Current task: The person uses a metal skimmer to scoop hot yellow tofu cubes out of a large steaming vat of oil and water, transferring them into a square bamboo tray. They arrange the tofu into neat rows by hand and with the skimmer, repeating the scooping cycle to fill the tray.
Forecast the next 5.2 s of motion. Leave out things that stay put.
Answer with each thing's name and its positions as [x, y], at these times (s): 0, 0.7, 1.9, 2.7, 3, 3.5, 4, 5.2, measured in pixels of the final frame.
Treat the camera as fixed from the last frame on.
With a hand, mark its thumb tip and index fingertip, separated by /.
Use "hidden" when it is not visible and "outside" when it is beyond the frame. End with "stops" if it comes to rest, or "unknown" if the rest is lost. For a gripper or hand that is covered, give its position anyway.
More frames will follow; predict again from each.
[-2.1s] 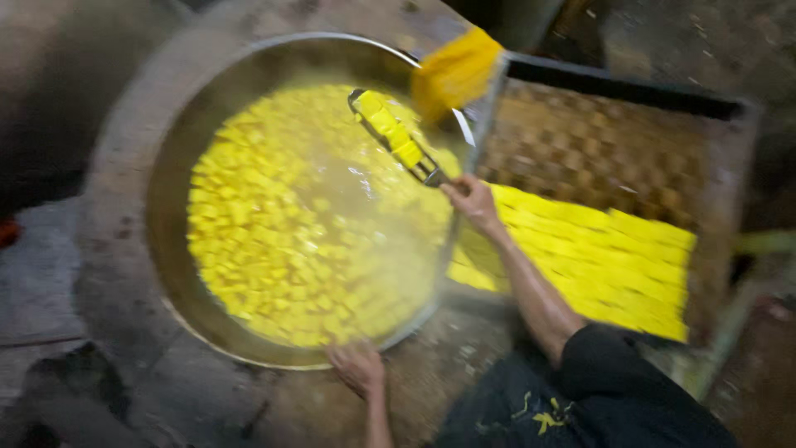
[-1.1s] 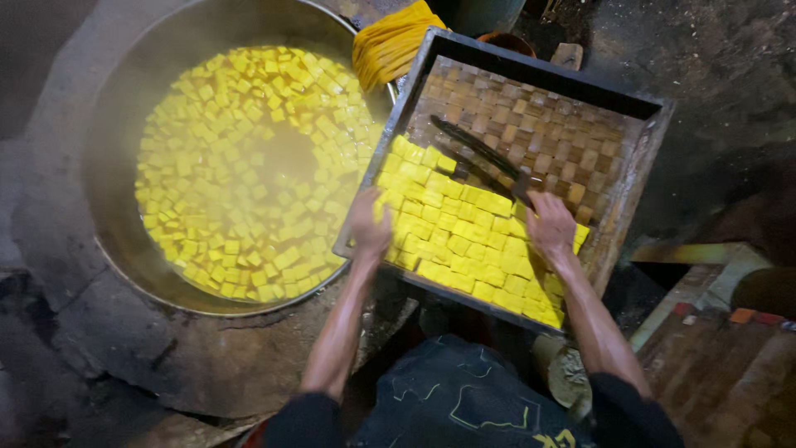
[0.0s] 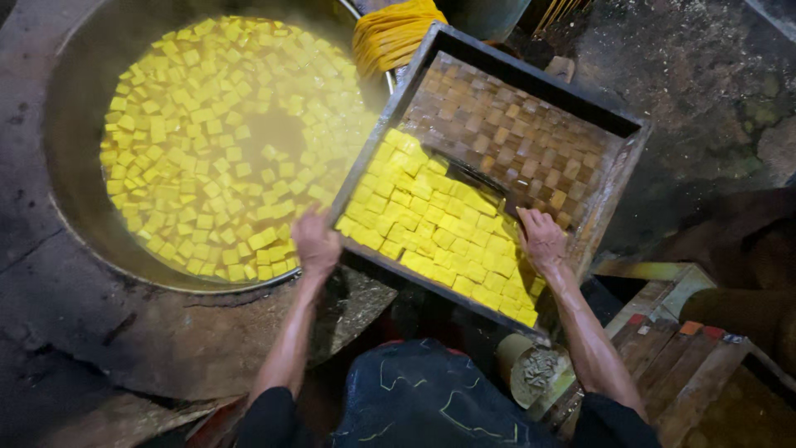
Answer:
slotted metal skimmer: [483, 184] [261, 196] [272, 121] [238, 101] [417, 147] [519, 180] [492, 146] [262, 160]
scoop of yellow tofu cubes: hidden hidden [262, 113] [224, 78] [405, 135] [476, 182] hidden hidden
left hand: [329, 228]/[327, 204] [265, 269]/[244, 261] [276, 275]/[260, 270] [262, 272]/[244, 262] [264, 273]/[251, 266] [318, 257]/[308, 247] [281, 269]/[267, 261] [281, 280]/[266, 272]
right hand: [519, 228]/[522, 210] [272, 213]/[284, 228] [285, 145]/[300, 141] [283, 144]/[288, 151] [463, 188]/[468, 184] [547, 219]/[558, 210] [505, 203]/[512, 196] [274, 193]/[287, 198]

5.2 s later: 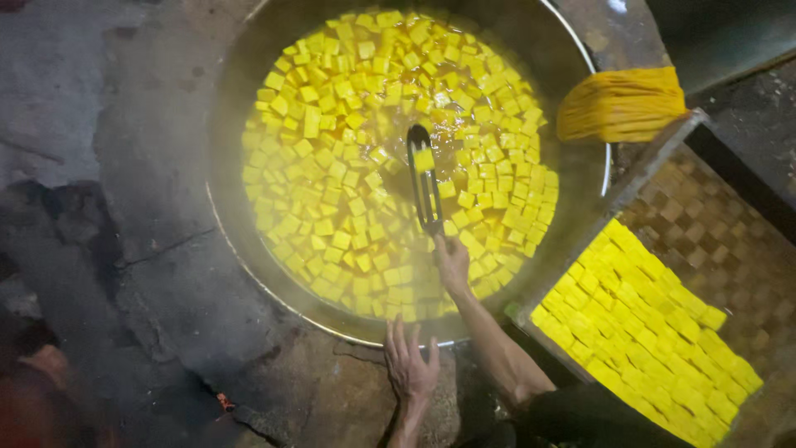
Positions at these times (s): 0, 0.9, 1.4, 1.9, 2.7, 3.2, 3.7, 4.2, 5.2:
slotted metal skimmer: [427, 190] [432, 148] [422, 201] [499, 171] [776, 359] outside outside outside [686, 270]
scoop of yellow tofu cubes: [423, 159] [426, 117] [414, 179] [480, 143] [734, 346] [700, 325] [697, 326] [721, 337] hidden
left hand: [433, 340]/[415, 325] [431, 341]/[414, 323] [429, 339]/[416, 327] [411, 332]/[395, 314] [592, 338]/[583, 329] [762, 382]/[775, 378] [776, 373]/[783, 368] [760, 381]/[793, 370] [525, 302]/[523, 299]
right hand: [435, 233]/[438, 237] [439, 188]/[439, 196] [429, 218]/[439, 224] [530, 235]/[523, 237] outside outside outside outside [672, 346]/[668, 339]

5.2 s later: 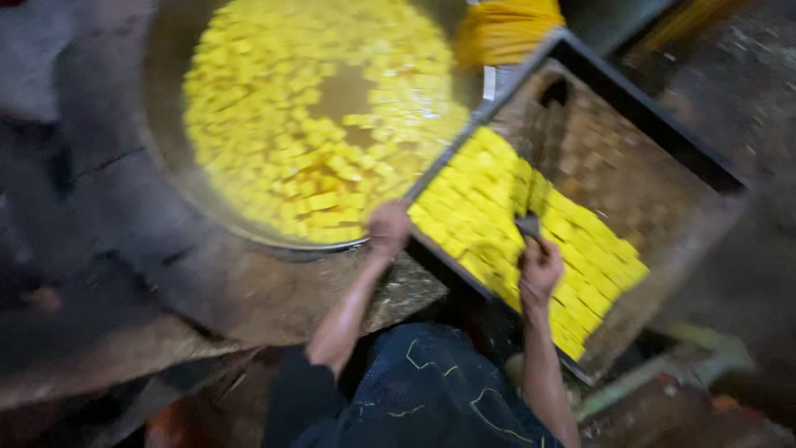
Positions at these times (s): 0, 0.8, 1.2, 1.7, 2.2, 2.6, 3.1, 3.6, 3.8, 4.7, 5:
slotted metal skimmer: [539, 168] [318, 114] [318, 136] [360, 177] [386, 82] [500, 105] [552, 155] [579, 182] [578, 197] [553, 178] [389, 100]
scoop of yellow tofu cubes: hidden hidden hidden hidden [397, 63] [501, 88] [516, 145] [517, 157] [521, 166] hidden hidden
left hand: [405, 208]/[406, 208] [318, 242]/[304, 230] [317, 246]/[306, 235] [316, 246]/[306, 236] [314, 247]/[305, 240] [305, 243]/[298, 236] [380, 184]/[377, 173] [492, 141]/[515, 118] [510, 153]/[525, 134] [364, 175]/[364, 151] [280, 230]/[272, 216]
right hand: [530, 239]/[530, 235] [324, 127]/[340, 133] [330, 169]/[337, 179] [354, 197]/[361, 210] [375, 112]/[382, 119] [511, 163]/[524, 166] [572, 213]/[582, 200] [596, 245]/[607, 231] [602, 261]/[612, 246] [579, 224]/[588, 208] [400, 171]/[397, 171]

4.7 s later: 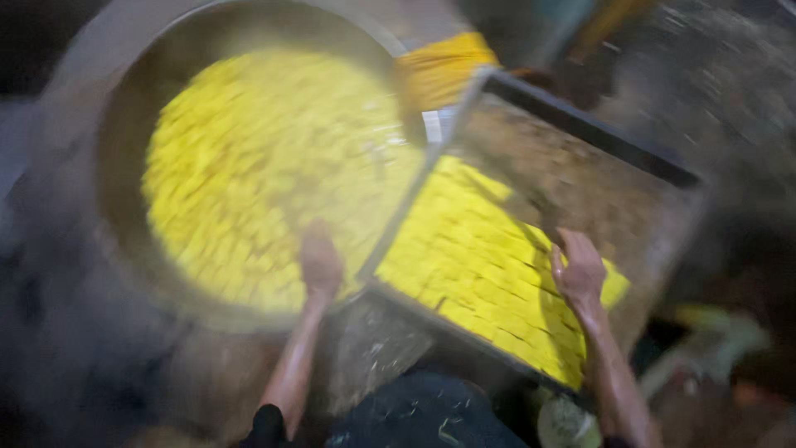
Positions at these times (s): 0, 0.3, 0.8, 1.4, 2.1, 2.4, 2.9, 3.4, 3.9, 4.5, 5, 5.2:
slotted metal skimmer: [516, 205] [337, 164] [291, 233] [308, 121] [545, 206] [569, 210] [595, 255] [487, 218] [304, 235] [269, 189] [322, 206] [321, 176]
scoop of yellow tofu cubes: hidden hidden hidden [311, 100] [528, 192] [532, 214] [532, 214] hidden hidden hidden hidden hidden
left hand: [329, 241]/[324, 217] [256, 312]/[246, 299] [286, 320]/[276, 308] [291, 323]/[278, 313] [302, 295]/[296, 287] [360, 276]/[357, 265] [500, 214]/[505, 189] [399, 253]/[388, 228] [296, 306]/[274, 292] [305, 312]/[288, 303] stops
right hand: [552, 247]/[557, 230] [363, 229]/[361, 230] [299, 253]/[301, 273] [308, 158]/[318, 161] [586, 251]/[596, 248] [595, 255]/[610, 247] [634, 310]/[648, 305] [500, 265]/[498, 266] [311, 257]/[325, 268] [298, 222]/[309, 216] [333, 228]/[346, 242] [325, 189]/[343, 193]

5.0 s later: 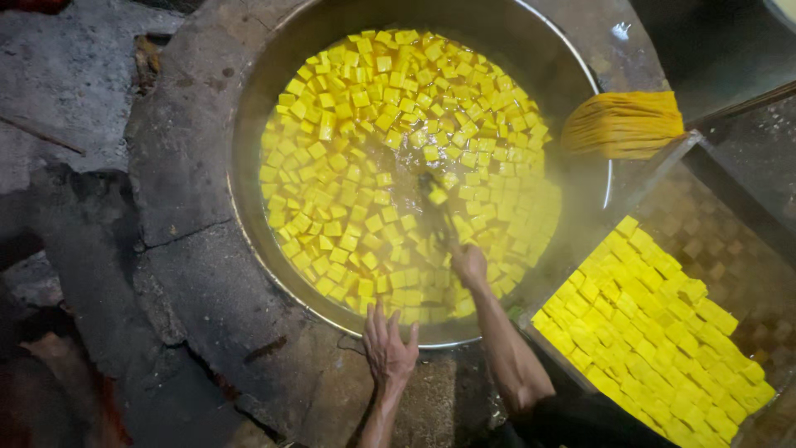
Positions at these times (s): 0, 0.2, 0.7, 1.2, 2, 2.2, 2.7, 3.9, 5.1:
slotted metal skimmer: [442, 214] [448, 182] [412, 186] [453, 181] [681, 275] [747, 338] outside [794, 400] [401, 156]
scoop of yellow tofu cubes: hidden hidden [407, 152] [452, 160] [669, 250] [732, 313] [751, 352] hidden hidden
left hand: [415, 325]/[395, 311] [415, 327]/[396, 314] [412, 327]/[393, 314] [411, 328]/[394, 314] [431, 317]/[423, 305] [479, 317]/[474, 305] [617, 320]/[620, 306] [667, 306]/[674, 289] [402, 338]/[376, 317]
right hand: [448, 241]/[454, 258] [450, 198]/[463, 206] [423, 227]/[422, 233] [457, 202]/[455, 221] [707, 338]/[705, 334] [781, 399]/[788, 395] outside outside [405, 182]/[408, 184]

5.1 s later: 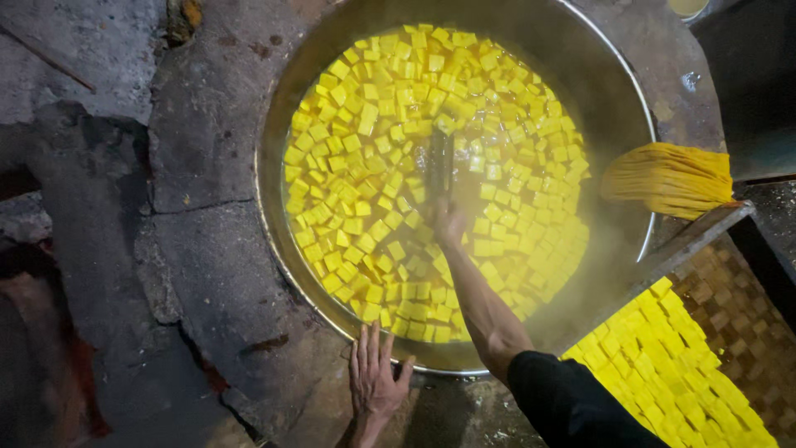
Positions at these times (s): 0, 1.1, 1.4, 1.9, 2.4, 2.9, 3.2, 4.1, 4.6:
slotted metal skimmer: [440, 164] [427, 149] [594, 241] [709, 327] [716, 430] [643, 266] [440, 243] [420, 185] [458, 200]
scoop of yellow tofu cubes: hidden [417, 106] [590, 195] [691, 294] [676, 286] hidden hidden hidden hidden
scoop of yellow tofu cubes: hidden hidden hidden hidden hidden hidden hidden [413, 159] [462, 179]
left hand: [410, 359]/[387, 331] [400, 349]/[381, 326] [383, 341]/[372, 326] [567, 297]/[575, 282] [676, 287]/[676, 275] [452, 310]/[439, 289] [385, 341]/[364, 319] [386, 350]/[368, 328] [382, 345]/[366, 325]
right hand: [439, 193]/[439, 195] [449, 196]/[447, 204] [612, 315]/[611, 310] [715, 401]/[732, 388] outside [605, 341]/[594, 339] [449, 282]/[445, 300] [435, 225]/[432, 235] [457, 221]/[453, 239]

